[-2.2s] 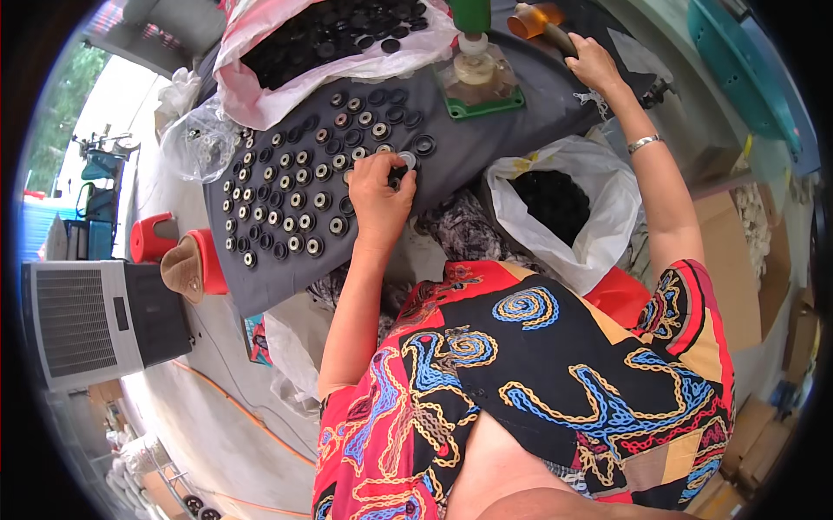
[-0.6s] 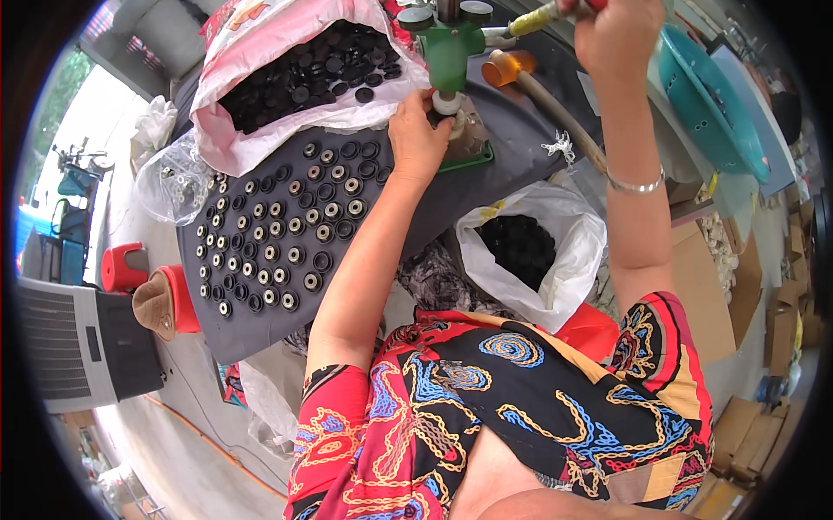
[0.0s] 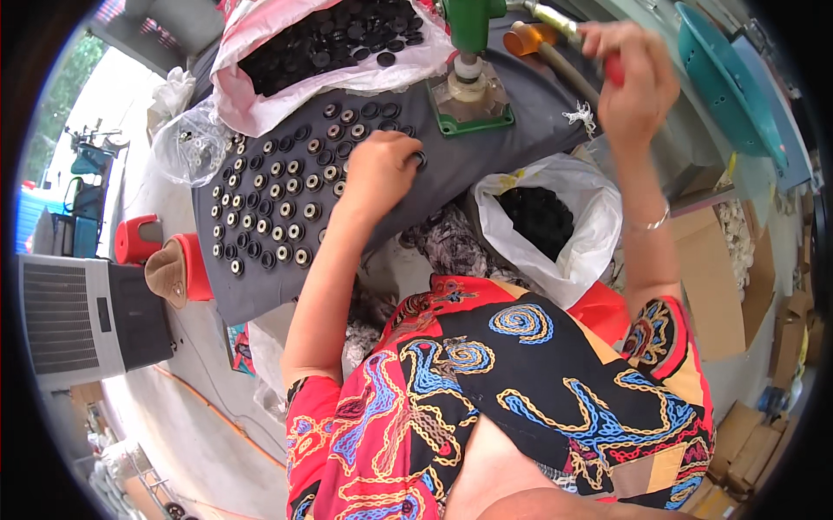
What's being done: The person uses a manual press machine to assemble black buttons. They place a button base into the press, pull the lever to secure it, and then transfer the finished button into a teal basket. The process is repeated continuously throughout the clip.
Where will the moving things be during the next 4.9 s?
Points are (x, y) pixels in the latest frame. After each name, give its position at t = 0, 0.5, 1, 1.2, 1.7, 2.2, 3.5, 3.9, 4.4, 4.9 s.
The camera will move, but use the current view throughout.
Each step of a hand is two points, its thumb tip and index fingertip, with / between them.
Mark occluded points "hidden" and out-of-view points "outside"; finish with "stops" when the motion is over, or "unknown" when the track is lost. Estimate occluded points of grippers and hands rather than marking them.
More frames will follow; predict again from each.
press lever with red knob: (557, 21) outside outside outside outside outside (555, 10) outside outside outside
black button: (418, 159) (378, 162) hidden hidden hidden (444, 99) hidden hidden hidden hidden
left hand: (407, 159)/(416, 144) (386, 172)/(382, 149) (397, 202)/(398, 182) (390, 210)/(390, 193) (377, 217)/(378, 201) (453, 110)/(435, 79) (340, 167)/(347, 156) (352, 202)/(356, 189) (367, 200)/(374, 188) (371, 206)/(386, 188)

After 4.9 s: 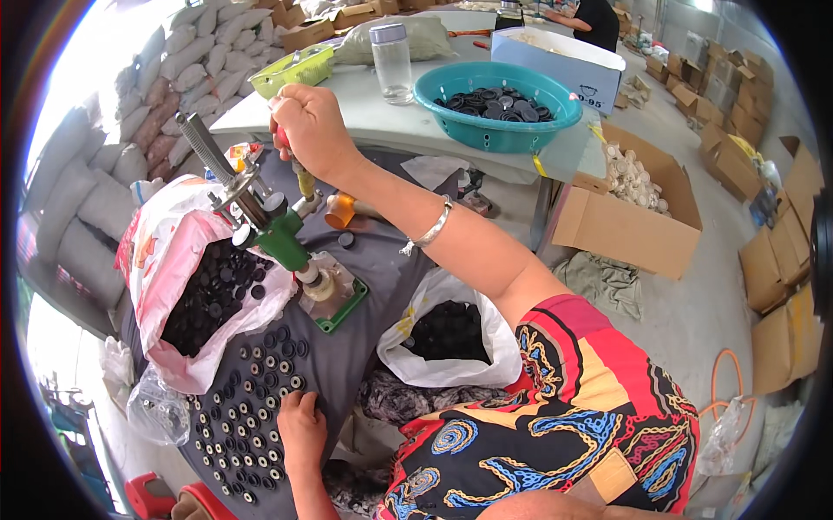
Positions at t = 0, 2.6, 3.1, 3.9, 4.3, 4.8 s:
press lever with red knob: (303, 175) hidden hidden hidden (346, 237) (294, 208)
black button: hidden (328, 341) (338, 346) (314, 283) hidden hidden
left hand: (313, 413)/(313, 395) (311, 351)/(303, 339) (340, 352)/(330, 336) (321, 285)/(295, 273) (307, 310)/(289, 293) (282, 375)/(280, 361)
right hand: (276, 105)/(276, 132) (289, 71)/(284, 91) unknown

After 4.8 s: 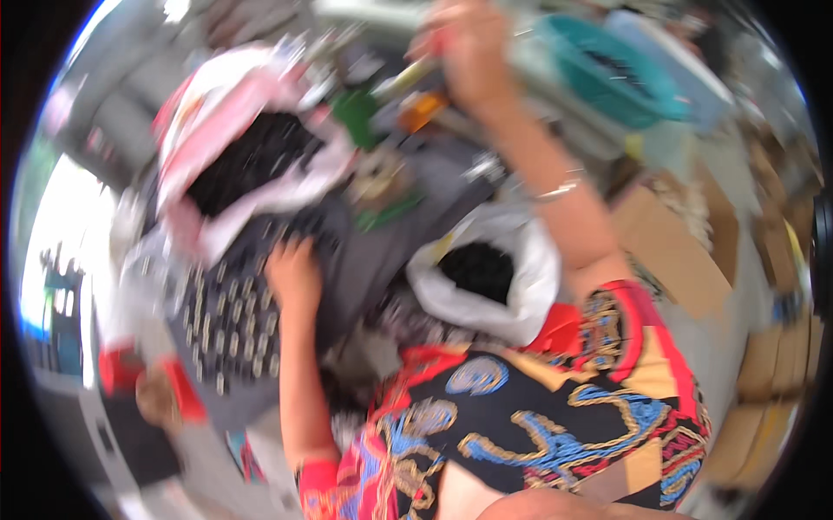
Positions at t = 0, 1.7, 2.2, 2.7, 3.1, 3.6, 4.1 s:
press lever with red knob: (409, 77) hidden hidden hidden (412, 73) (422, 77) (438, 117)
black button: hidden hidden (328, 249) (325, 248) (367, 187) (376, 169) hidden
left hand: (307, 255)/(309, 240) (363, 264)/(363, 244) (327, 257)/(322, 241) (331, 258)/(326, 245) (374, 198)/(353, 177) (389, 170)/(362, 148) (340, 228)/(339, 216)

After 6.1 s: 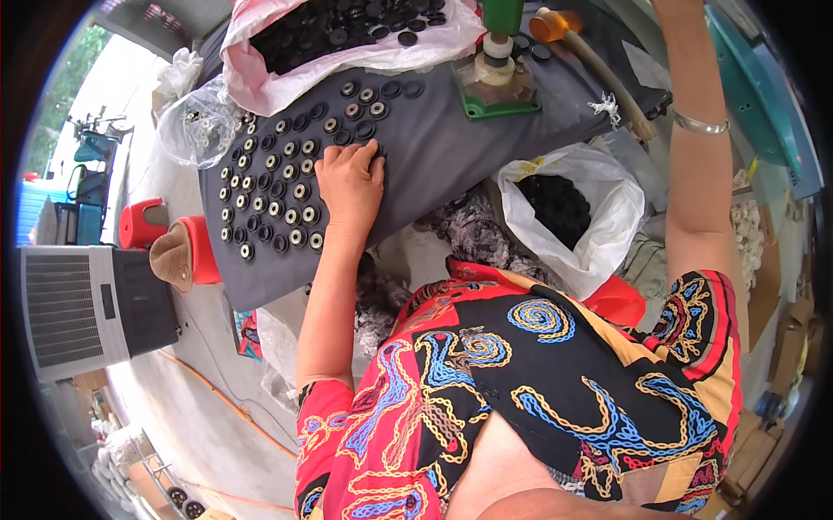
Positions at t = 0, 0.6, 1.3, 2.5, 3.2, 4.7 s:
black button: (377, 153) (452, 100) (485, 63) hidden hidden hidden
black button: hidden hidden hidden (414, 126) (378, 109) (379, 113)
left hand: (377, 162)/(373, 147) (456, 113)/(447, 91) (498, 71)/(475, 39) (424, 133)/(427, 116) (381, 116)/(379, 101) (387, 118)/(379, 105)

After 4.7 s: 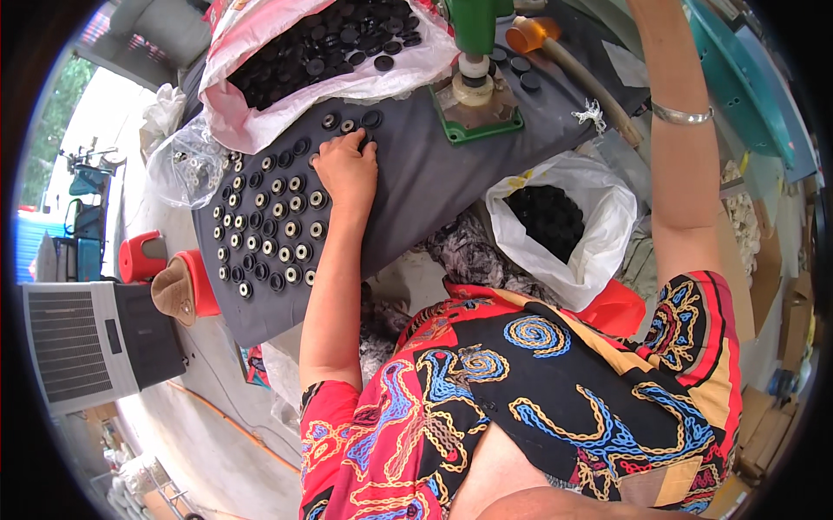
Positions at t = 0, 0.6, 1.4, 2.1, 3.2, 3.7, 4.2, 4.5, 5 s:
press lever with red knob: hidden outside (568, 46) outside hidden hidden hidden hidden outside
black button: (363, 140) (451, 101) (466, 85) hidden hidden hidden hidden hidden hidden
black button: hidden hidden hidden hidden (368, 184) (352, 203) (388, 182) (388, 180) (462, 88)
left hand: (371, 145)/(362, 132) (455, 112)/(435, 82) (466, 94)/(451, 65) (405, 143)/(408, 138) (372, 196)/(364, 173) (356, 207)/(347, 189) (396, 189)/(389, 168) (400, 191)/(395, 170) (470, 102)/(444, 65)

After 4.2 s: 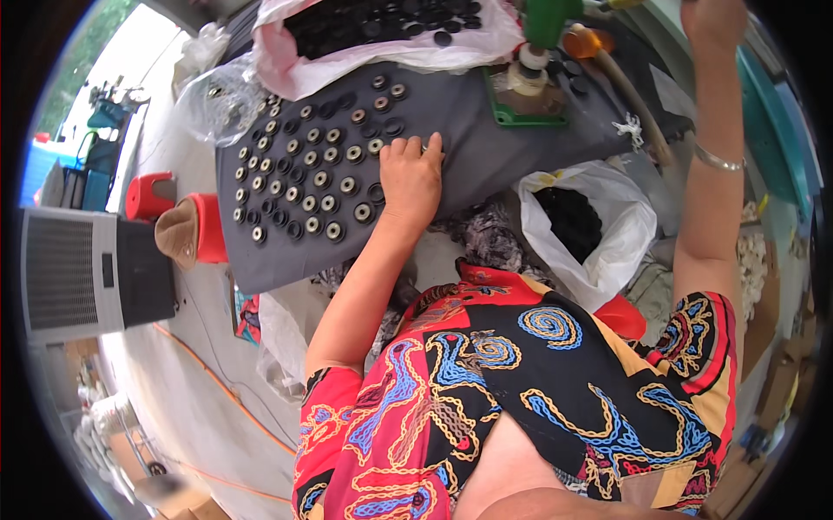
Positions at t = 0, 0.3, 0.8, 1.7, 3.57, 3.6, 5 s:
press lever with red knob: hidden hidden (634, 1) (636, 54) hidden hidden (645, 9)
black button: (431, 151) (431, 149) (520, 77) hidden hidden hidden hidden
black button: hidden hidden hidden hidden (439, 110) (439, 110) (526, 72)
left hand: (436, 159)/(435, 137) (440, 162)/(440, 140) (526, 93)/(508, 52) (440, 96)/(438, 73) (440, 120)/(437, 103) (439, 121)/(436, 104) (531, 87)/(515, 50)

